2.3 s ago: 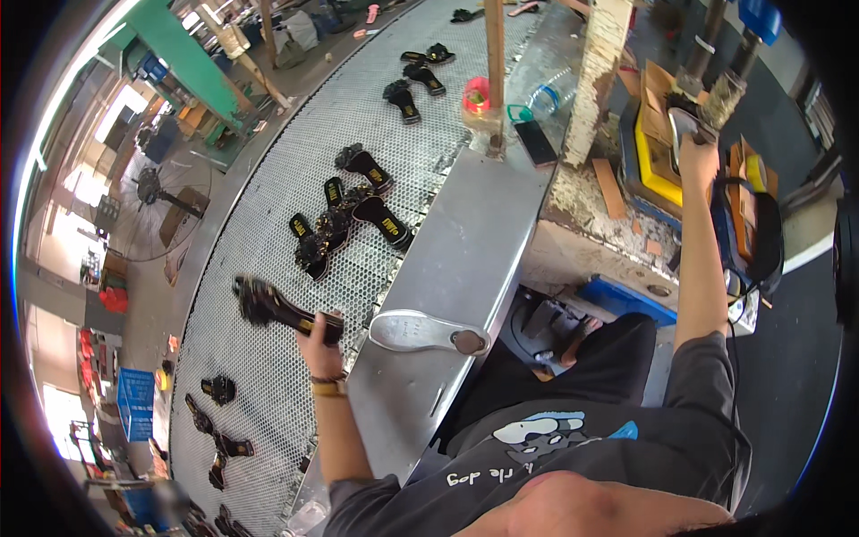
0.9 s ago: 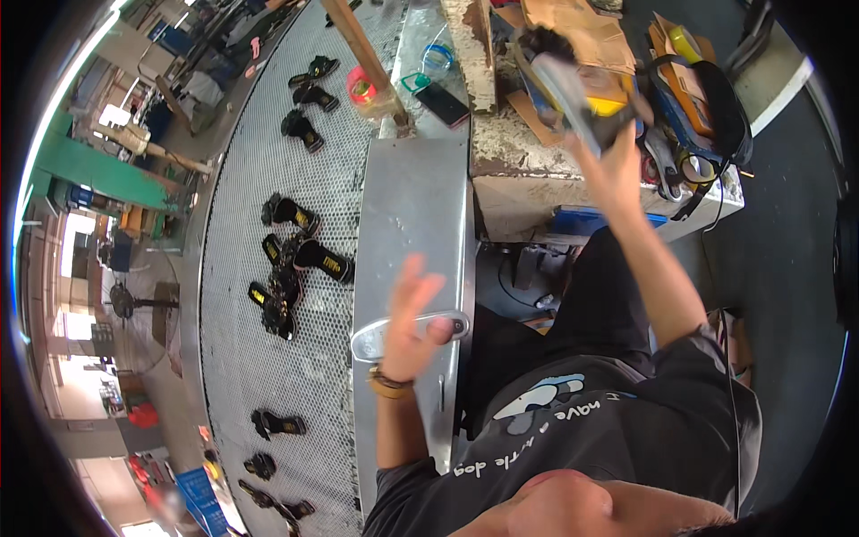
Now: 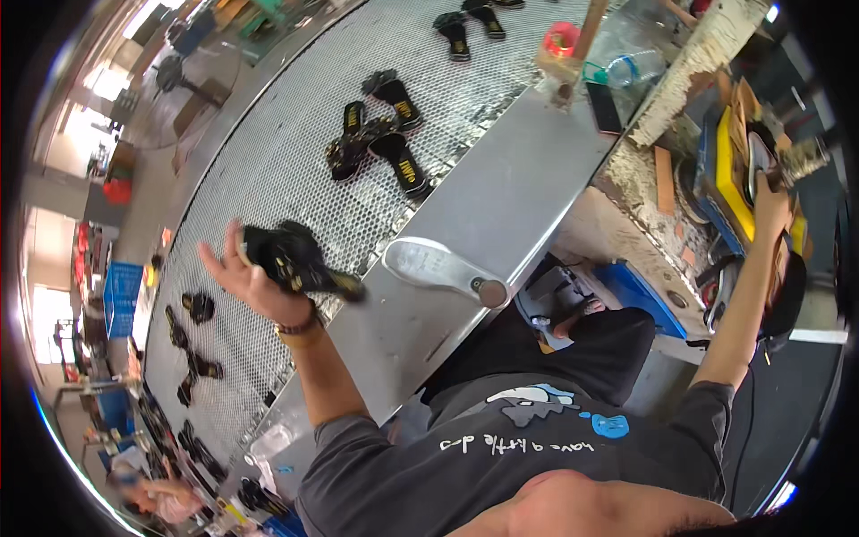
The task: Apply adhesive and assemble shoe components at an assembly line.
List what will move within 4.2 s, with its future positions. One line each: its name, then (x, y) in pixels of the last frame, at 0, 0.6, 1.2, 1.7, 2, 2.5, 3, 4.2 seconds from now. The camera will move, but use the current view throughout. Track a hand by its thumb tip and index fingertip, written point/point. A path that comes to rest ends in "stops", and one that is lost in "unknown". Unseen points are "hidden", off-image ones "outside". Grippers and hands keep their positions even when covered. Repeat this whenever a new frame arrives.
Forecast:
silver metal shoe last with round knob: (762, 158) (524, 254) (475, 281) (663, 219) (746, 178) (751, 151) (745, 139) (653, 223)
black sandal with ruffled strap: (760, 145) (551, 211) (354, 318) stops
black sandal with ruffled strap: (301, 262) (497, 327) (446, 201) (681, 179) (752, 163) (755, 138) (747, 126) hidden
black sandal with ruffled strap: (349, 138) (349, 138) (349, 138) (349, 138) (349, 138) (323, 164) (456, 342) (662, 175)
left hand: (264, 249)/(214, 232) (475, 317)/(496, 304) (416, 232)/(452, 212) (628, 326)/(651, 266) (401, 169)/(388, 145) (324, 193)/(296, 186) (404, 274)/(443, 248) (545, 363)/(563, 299)
right hand: (759, 170)/(767, 182) (561, 283)/(561, 277) (499, 339)/(508, 337) (649, 276)/(667, 261) (727, 190)/(748, 211) (731, 161)/(757, 182) (751, 151)/(764, 161) (636, 281)/(667, 260)

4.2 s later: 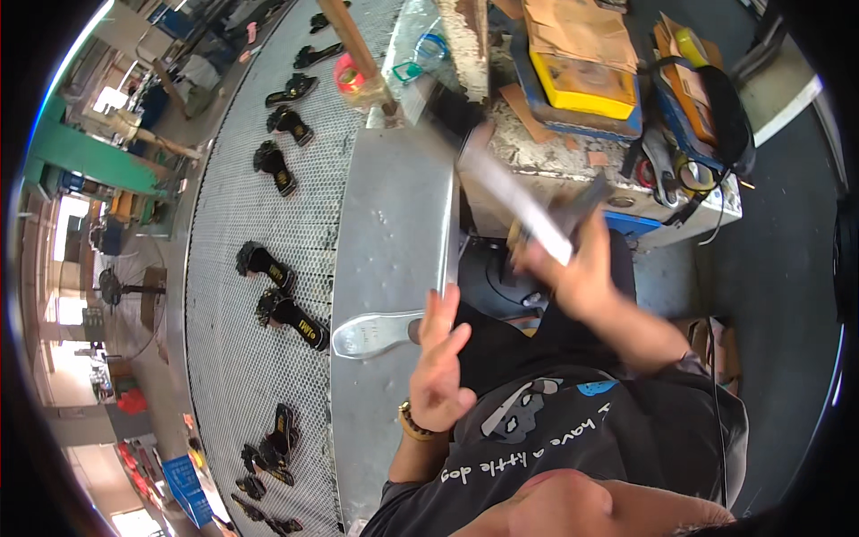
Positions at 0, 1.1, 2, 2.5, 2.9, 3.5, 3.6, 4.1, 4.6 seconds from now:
silver metal shoe last with round knob: (499, 184) (581, 15) (394, 281) (381, 241) stops
silver metal shoe last with round knob: (385, 333) (385, 333) (385, 333) (385, 333) (344, 372) (373, 367) (383, 350) (605, 47) (587, 26)
black sandal with ruffled strap: (463, 138) outside (349, 256) (297, 433) stops
black sandal with ruffled strap: (293, 318) (259, 337) (387, 359) (326, 425) (325, 397) (368, 333) (373, 322) (592, 24) (578, 8)
left hand: (468, 382)/(457, 314) (286, 353)/(282, 351) (381, 344)/(398, 314) (314, 420)/(314, 393) (322, 387)/(322, 369) (424, 330)/(422, 306) (441, 327)/(425, 298) (528, 357)/(538, 341) (461, 317)/(471, 307)
right hand: (528, 246)/(555, 200) (585, 35)/(617, 29) (453, 276)/(446, 272) (425, 240)/(410, 223) (437, 333)/(422, 315) (452, 358)/(449, 319) (467, 357)/(463, 309) (590, 82)/(633, 86) (575, 53)/(624, 51)

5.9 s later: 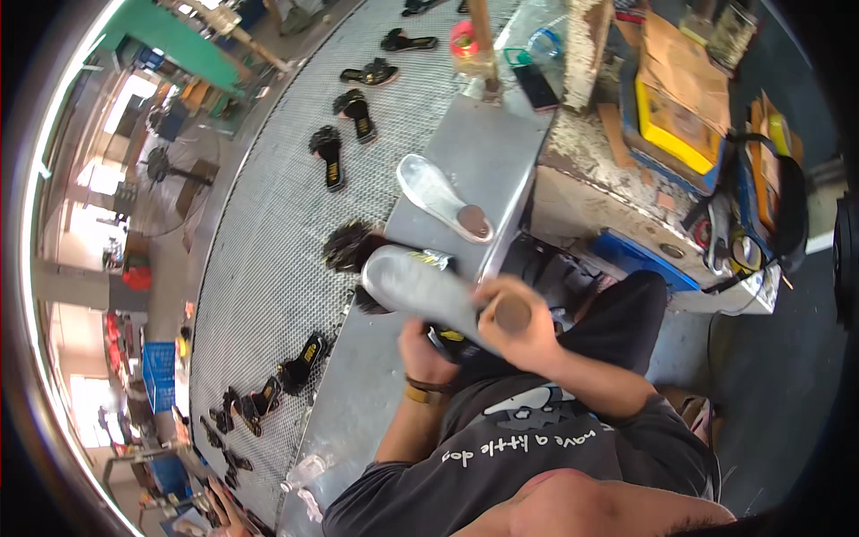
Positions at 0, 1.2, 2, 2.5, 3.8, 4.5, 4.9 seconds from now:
silver metal shoe last with round knob: (429, 294) (639, 226) (702, 81) (689, 82) (689, 82) (689, 82) (707, 67)
black sandal with ruffled strap: (383, 255) (271, 357) stops
black sandal with ruffled strap: (432, 332) (599, 200) (686, 67) (682, 54) (682, 54) (682, 54) (693, 48)
black sandal with ruffled strap: (329, 156) (329, 156) (329, 156) (329, 156) (313, 209) (311, 254) (329, 317)
left hand: (416, 302)/(443, 283) (463, 285)/(466, 277) (405, 257)/(395, 256) (332, 207)/(301, 209) (331, 230)/(309, 234) (323, 259)/(325, 257) (390, 308)/(394, 281)
right hand: (488, 317)/(491, 307) (651, 276)/(652, 247) (683, 98)/(722, 111) (717, 200)/(772, 197) (492, 372)/(500, 362) (679, 176)/(683, 163) (700, 75)/(724, 77)

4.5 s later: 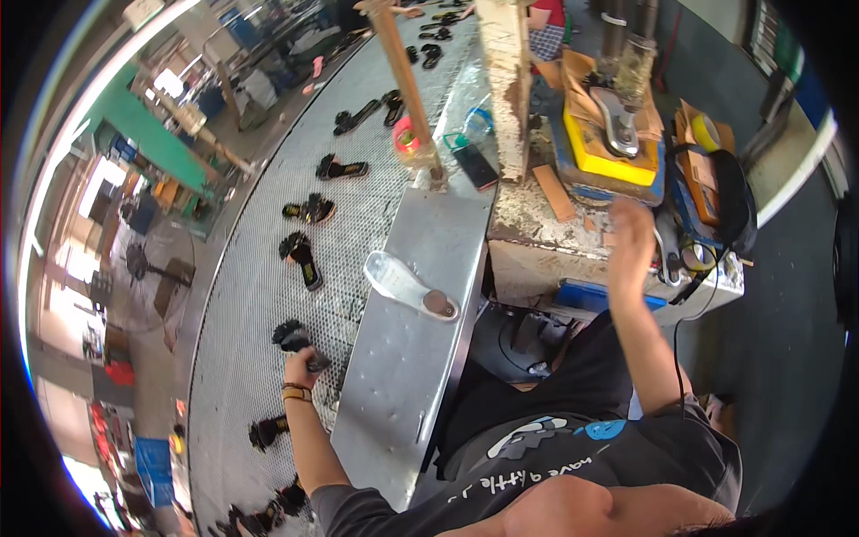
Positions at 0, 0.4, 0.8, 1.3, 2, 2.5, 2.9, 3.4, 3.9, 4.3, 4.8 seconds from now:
silver metal shoe last with round knob: (615, 121) (631, 103) (460, 303) (404, 366) (619, 139) (609, 120) (616, 115) (614, 109) (430, 350) (430, 401) (469, 337)
black sandal with ruffled strap: (601, 97) (614, 92) (417, 282) (277, 420) stops
black sandal with ruffled strap: (301, 345) (305, 395) (393, 393) (385, 363) (616, 121) (607, 101) (613, 96) (606, 92) (380, 270) (259, 310) (259, 310)
black sandal with ruffled strap: (301, 259) (301, 259) (301, 259) (301, 259) (301, 259) (301, 259) (318, 298) (320, 350) (436, 384) (346, 364) (478, 305)
left hand: (310, 349)/(312, 347) (379, 386)/(379, 362) (451, 378)/(480, 368) (422, 378)/(424, 367) (521, 394)/(536, 386) (325, 270)/(307, 259) (313, 314)/(282, 308) (313, 350)/(325, 341) (437, 367)/(468, 352) (336, 389)/(372, 347) (489, 365)/(471, 324)
right hand: (617, 217)/(619, 204) (626, 114)/(649, 106) (478, 322)/(482, 313) (437, 401)/(430, 379) (605, 164)/(640, 171) (601, 136)/(635, 131) (616, 136)/(628, 142) (619, 117)/(632, 112) (475, 389)/(473, 381) (480, 431)/(479, 424) (495, 386)/(506, 353)

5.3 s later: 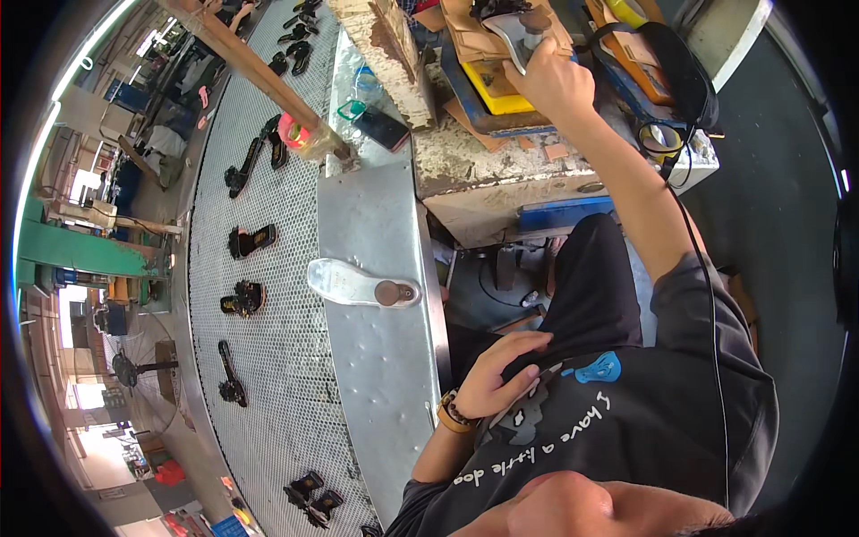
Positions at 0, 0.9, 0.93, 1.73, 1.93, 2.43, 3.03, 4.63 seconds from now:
silver metal shoe last with round knob: (518, 35) (500, 7) (501, 8) (509, 23) (468, 112) (417, 399) (449, 198) (520, 39)
black sandal with ruffled strap: (503, 16) outside outside (478, 7) (438, 94) (279, 444) stops
black sandal with ruffled strap: (243, 299) (251, 308) (256, 307) (299, 397) (399, 409) (374, 404) (382, 195) hidden
left hand: (533, 370)/(547, 338) (254, 299)/(238, 302) (262, 294)/(251, 299) (318, 386)/(313, 377) (411, 392)/(432, 368) (384, 405)/(391, 378) (540, 351)/(531, 321) (531, 326)/(527, 318)
right hand: (508, 68)/(553, 62) (507, 22)/(531, 27) (516, 25)/(539, 28) (514, 18)/(526, 7) (489, 120)/(493, 113) (457, 405)/(446, 392) (517, 235)/(515, 178) (531, 12)/(537, 5)

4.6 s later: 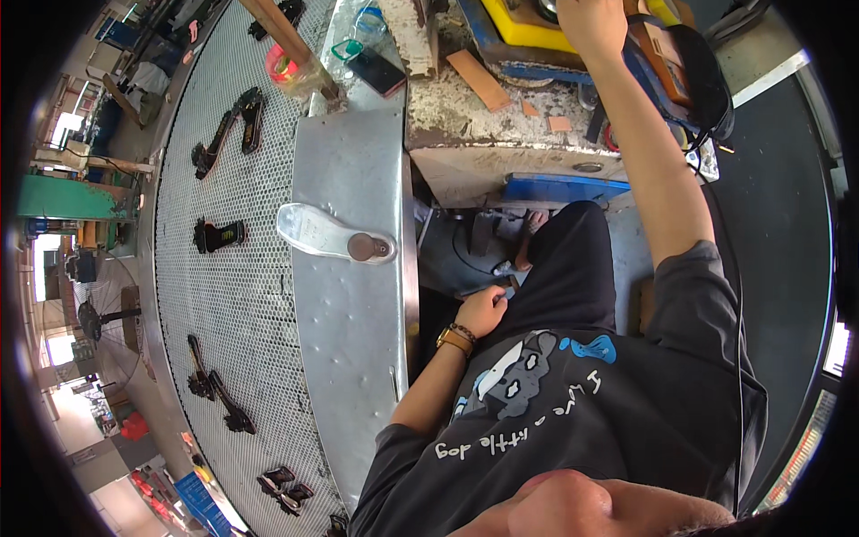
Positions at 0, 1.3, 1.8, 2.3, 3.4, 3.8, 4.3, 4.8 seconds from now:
silver metal shoe last with round knob: (549, 8) hidden hidden hidden outside stops
left hand: (505, 300)/(502, 291) (509, 270)/(490, 237) (480, 274)/(463, 265) (472, 273)/(446, 252) (449, 247)/(451, 247) (454, 248)/(458, 246) stops

